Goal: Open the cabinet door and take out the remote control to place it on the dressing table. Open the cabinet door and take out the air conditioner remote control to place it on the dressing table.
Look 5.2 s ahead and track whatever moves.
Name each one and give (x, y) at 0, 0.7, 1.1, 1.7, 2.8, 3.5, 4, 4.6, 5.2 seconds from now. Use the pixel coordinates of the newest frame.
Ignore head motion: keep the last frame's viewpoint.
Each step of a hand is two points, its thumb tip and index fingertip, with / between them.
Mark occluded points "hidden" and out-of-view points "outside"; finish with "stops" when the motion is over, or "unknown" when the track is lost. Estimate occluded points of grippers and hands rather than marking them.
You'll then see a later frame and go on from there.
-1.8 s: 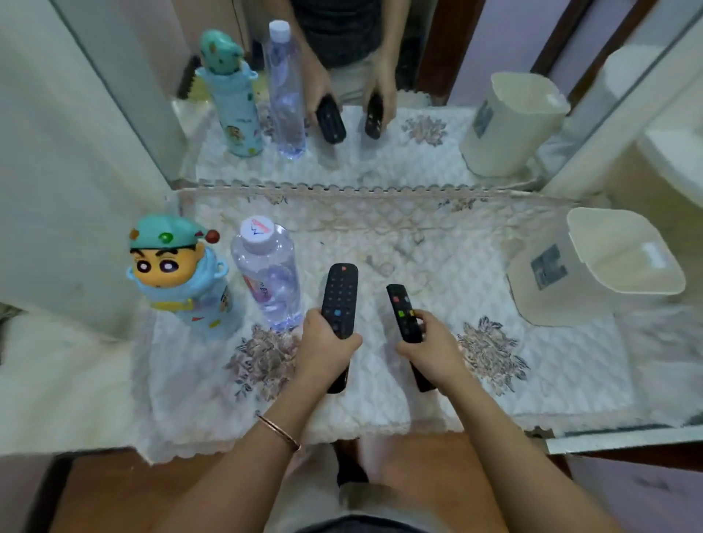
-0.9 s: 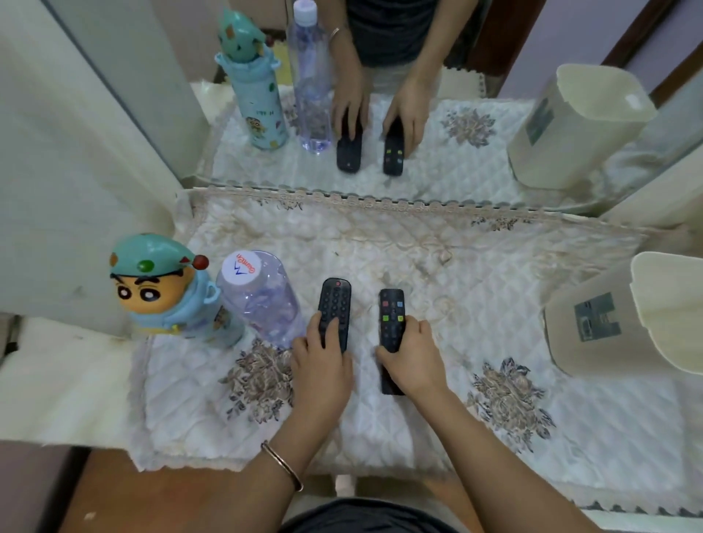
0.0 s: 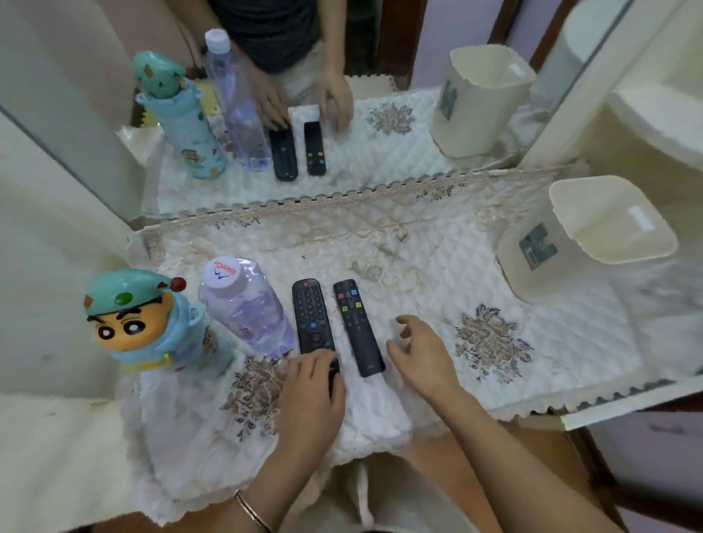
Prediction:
left hand: (337, 375)/(337, 362) outside outside outside unknown
right hand: (388, 334)/(396, 311) outside outside outside unknown

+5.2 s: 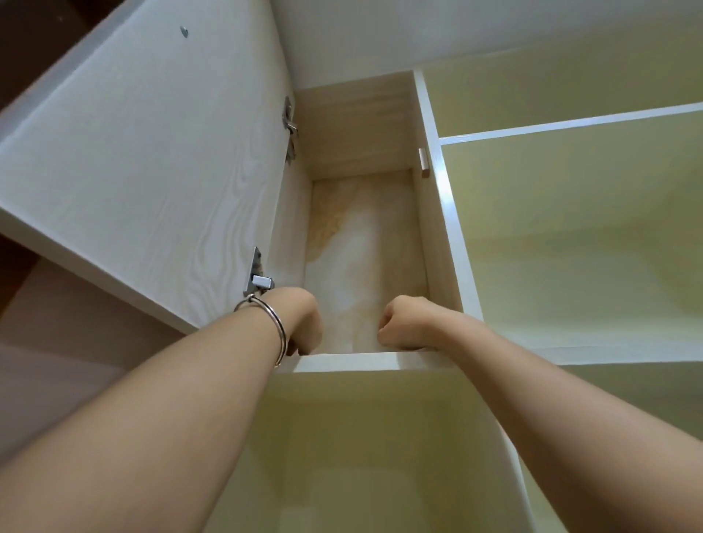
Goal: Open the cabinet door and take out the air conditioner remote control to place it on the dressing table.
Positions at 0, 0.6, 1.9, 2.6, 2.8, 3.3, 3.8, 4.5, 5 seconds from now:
red and white air conditioner remote: hidden (291, 341) (217, 414) (224, 469) (221, 451) outside hidden hidden hidden
red and white air conditioner remote: hidden hidden hidden (418, 341) (392, 320) hidden hidden hidden hidden
left hand: (305, 346)/(287, 354) (320, 344)/(292, 355) (235, 456)/(211, 348) (239, 503)/(224, 413) (232, 491)/(216, 401) outside unknown
right hand: (392, 333)/(385, 346) (385, 341)/(387, 355) (344, 352)/(355, 353) (376, 356)/(397, 356) (344, 316)/(381, 313) unknown

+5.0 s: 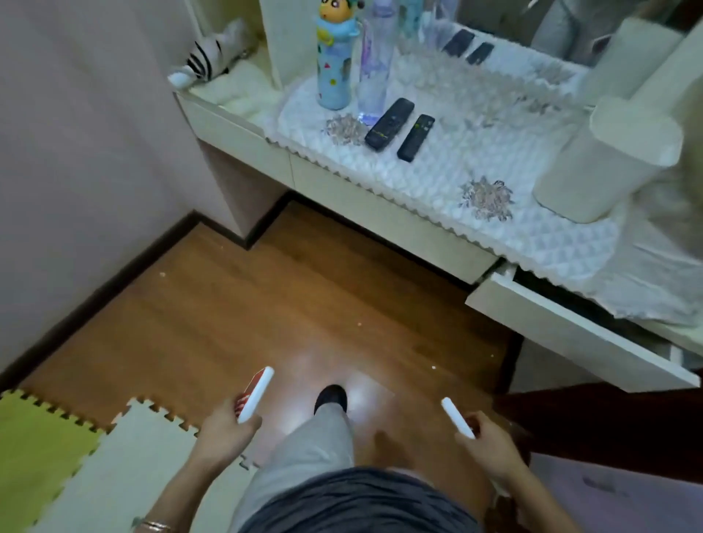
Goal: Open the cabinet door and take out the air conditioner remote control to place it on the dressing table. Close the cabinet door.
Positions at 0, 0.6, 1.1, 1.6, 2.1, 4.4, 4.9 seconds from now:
red and white air conditioner remote: (254, 396) (319, 244) (403, 119) (447, 130) (442, 143) hidden hidden
red and white air conditioner remote: (464, 425) (461, 273) (475, 164) (482, 155) (474, 160) hidden hidden
left hand: (255, 413)/(248, 393) (320, 253)/(315, 246) (410, 127)/(409, 124) (461, 134)/(450, 110) (456, 142)/(446, 121) unknown
right hand: (451, 433)/(456, 424) (445, 270)/(450, 273) (457, 159)/(471, 156) (464, 142)/(491, 155) (465, 151)/(490, 154) outside outside

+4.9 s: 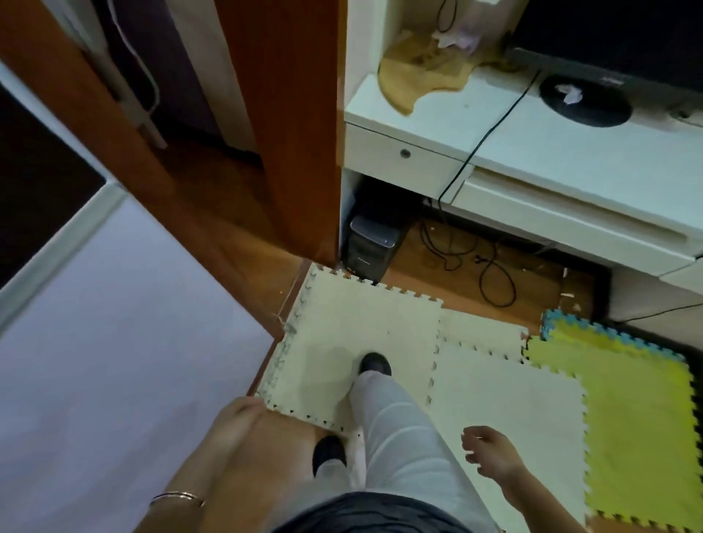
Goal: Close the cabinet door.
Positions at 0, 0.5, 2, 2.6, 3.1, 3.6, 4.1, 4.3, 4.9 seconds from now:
left hand: (264, 408)/(269, 411) (307, 279)/(313, 284) unknown
right hand: (465, 443)/(460, 443) (475, 273)/(471, 277) unknown

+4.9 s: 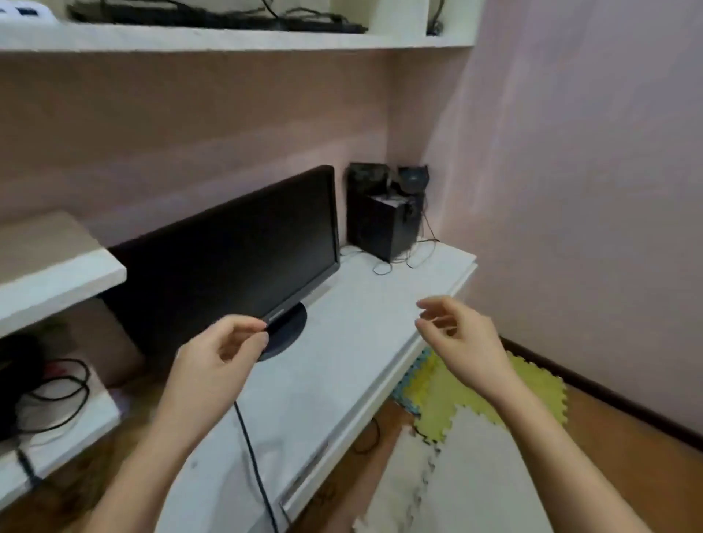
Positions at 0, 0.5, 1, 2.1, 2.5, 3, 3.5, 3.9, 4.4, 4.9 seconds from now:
left hand: (267, 340)/(275, 337) (421, 517)/(422, 516) (449, 468)/(451, 472) (504, 303)/(503, 310) (487, 308)/(488, 312) (470, 301)/(471, 307) (497, 285)/(495, 291) (487, 151)/(484, 142) outside outside
right hand: (415, 319)/(410, 305) outside outside (637, 322)/(635, 327) (569, 281)/(567, 285) (520, 259)/(519, 262) (481, 236)/(476, 241) (485, 140)/(488, 130) outside outside

